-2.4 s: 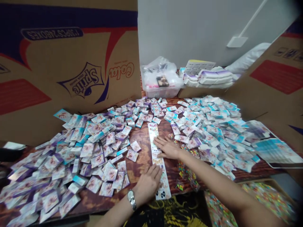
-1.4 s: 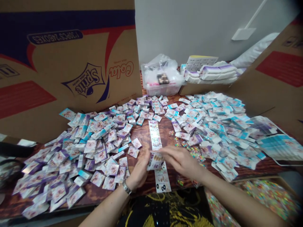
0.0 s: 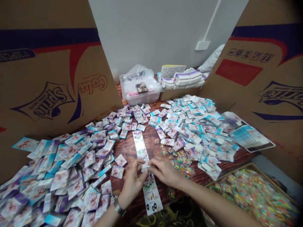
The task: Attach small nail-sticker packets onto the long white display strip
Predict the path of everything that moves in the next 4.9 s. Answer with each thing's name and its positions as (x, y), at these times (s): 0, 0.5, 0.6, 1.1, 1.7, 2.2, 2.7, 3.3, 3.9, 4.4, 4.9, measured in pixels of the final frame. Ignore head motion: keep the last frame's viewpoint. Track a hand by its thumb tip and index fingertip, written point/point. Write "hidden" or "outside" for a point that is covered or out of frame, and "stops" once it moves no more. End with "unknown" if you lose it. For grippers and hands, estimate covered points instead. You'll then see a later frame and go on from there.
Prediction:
long white nail-sticker strip: (145, 166) (168, 144) (169, 145) (159, 142) (158, 145) (158, 143) (144, 149) (125, 171) hidden hidden hidden
small purple and white box: hidden (160, 129) (158, 130) (147, 133) (132, 166) (129, 175) (121, 174) (117, 180) (118, 180) (120, 181) (123, 176)
left hand: (148, 169)/(145, 163) (163, 137)/(169, 132) (163, 138)/(167, 133) (149, 129)/(151, 129) (129, 161)/(130, 156) (127, 169)/(128, 164) (116, 171)/(117, 166) (115, 171)/(119, 169) (117, 174)/(121, 170) (124, 186)/(125, 170) (122, 185)/(124, 167)
right hand: (149, 167)/(149, 168) (171, 146)/(171, 147) (172, 146)/(172, 147) (161, 140)/(159, 141) (159, 143)/(154, 140) (157, 143)/(158, 144) (141, 148)/(141, 141) (131, 176)/(127, 175) (127, 176)/(125, 177) (130, 178)/(128, 181) (128, 170)/(125, 166)

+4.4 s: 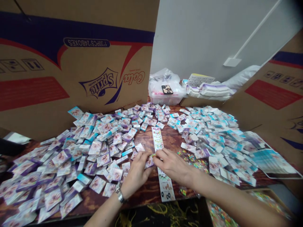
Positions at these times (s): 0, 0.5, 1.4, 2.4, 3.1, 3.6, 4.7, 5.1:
small purple and white box: (150, 162) (154, 158) (157, 160) (160, 158) (162, 157) (163, 156) (141, 157) hidden
left hand: (153, 167)/(155, 155) (150, 166)/(155, 152) (151, 166)/(158, 152) (156, 162)/(162, 151) (160, 163)/(162, 153) (160, 161)/(163, 148) (139, 169)/(137, 149) (102, 139)/(89, 121)
right hand: (159, 162)/(157, 164) (159, 155)/(157, 151) (161, 159)/(159, 157) (162, 157)/(163, 152) (165, 157)/(164, 144) (167, 152)/(164, 149) (161, 183)/(155, 170) (169, 155)/(165, 143)

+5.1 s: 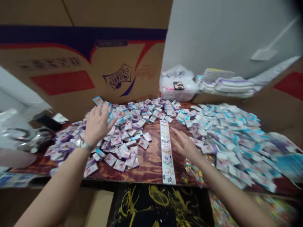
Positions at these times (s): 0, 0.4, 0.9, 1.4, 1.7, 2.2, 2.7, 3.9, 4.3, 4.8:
long white nail-sticker strip: (167, 151) (168, 147) (171, 144) (175, 143) (167, 143) (170, 143) (193, 139) (187, 145) (186, 143) (175, 137)
left hand: (118, 118)/(110, 103) (175, 178)/(174, 166) (169, 150)/(175, 160) (176, 148)/(177, 149) (172, 150)/(171, 146) (167, 141)/(170, 145) (182, 148)/(180, 145) unknown
right hand: (173, 139)/(170, 129) (167, 149)/(163, 135) (172, 143)/(167, 138) (178, 138)/(174, 140) (173, 146)/(166, 142) (171, 147)/(167, 144) (194, 140)/(192, 142) (187, 145)/(185, 143) (186, 144)/(186, 143) (177, 140)/(174, 139)

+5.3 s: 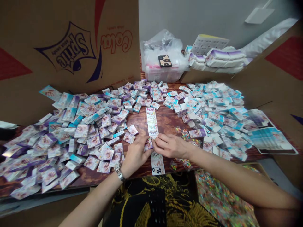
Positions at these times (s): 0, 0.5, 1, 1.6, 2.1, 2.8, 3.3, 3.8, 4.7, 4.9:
small purple and white box: (148, 145) (150, 144) (151, 143) (152, 141) (154, 142) (151, 139) (143, 137) hidden hidden hidden
long white nail-sticker strip: (154, 135) (154, 135) (154, 135) (154, 135) (154, 135) (154, 135) (154, 135) (154, 135) (152, 131) (150, 152)
left hand: (152, 148)/(151, 137) (150, 148)/(151, 136) (150, 146)/(151, 134) (152, 146)/(153, 133) (153, 148)/(156, 137) (150, 146)/(150, 131) (146, 146)/(142, 129) (120, 128)/(114, 110) (149, 141)/(160, 145) (149, 135)/(153, 135)
right hand: (160, 146)/(155, 149) (156, 140)/(155, 138) (155, 140)/(155, 138) (158, 143)/(153, 141) (156, 141)/(156, 135) (155, 140)/(151, 138) (151, 149)/(146, 139) (156, 135)/(153, 121) (160, 141)/(152, 136) (163, 165)/(150, 164)

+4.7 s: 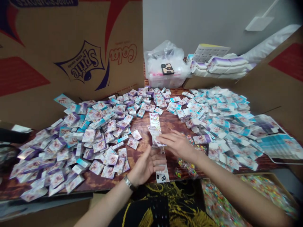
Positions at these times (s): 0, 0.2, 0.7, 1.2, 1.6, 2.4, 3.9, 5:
long white nail-sticker strip: (156, 136) (154, 157) (155, 146) (153, 149) (163, 149) hidden (176, 126) (181, 133)
small purple and white box: hidden hidden hidden hidden hidden (203, 133) (160, 149) (156, 154)
left hand: (152, 146)/(163, 151) (152, 140)/(157, 140) (160, 154)/(161, 152) (152, 146)/(155, 145) (161, 152)/(158, 143) (173, 162)/(174, 157) (161, 155)/(161, 146) (159, 156)/(157, 145)
right hand: (164, 146)/(155, 141) (166, 171)/(153, 169) (161, 138)/(155, 135) (157, 155)/(150, 151) (160, 152)/(158, 146) (207, 141)/(204, 141) (177, 127)/(178, 128) (180, 130)/(180, 130)

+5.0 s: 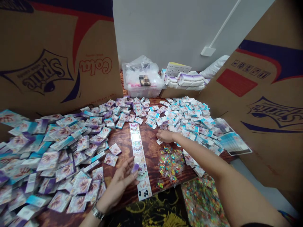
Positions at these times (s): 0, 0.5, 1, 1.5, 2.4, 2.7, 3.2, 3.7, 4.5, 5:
long white nail-sticker strip: (160, 141) (141, 151) (135, 160) hidden hidden hidden hidden hidden hidden hidden
small purple and white box: (135, 168) (134, 160) (131, 166) (132, 161) (130, 161) (127, 157) (130, 159) (129, 160) (129, 162) (22, 133)
left hand: (137, 171)/(136, 158) (133, 167)/(132, 152) (132, 172)/(135, 155) (129, 169)/(132, 152) (126, 167)/(130, 152) (127, 166)/(128, 149) (126, 167)/(131, 154) (127, 167)/(126, 150) (129, 166)/(123, 150) (59, 145)/(34, 129)
right hand: (160, 138)/(159, 138) (147, 148)/(142, 147) (141, 168)/(138, 167) (138, 158)/(132, 156) (136, 162)/(129, 159) (135, 159)/(129, 157) (134, 156)/(131, 154) (132, 159)/(129, 158) (135, 166)/(130, 159) (138, 155)/(133, 139)

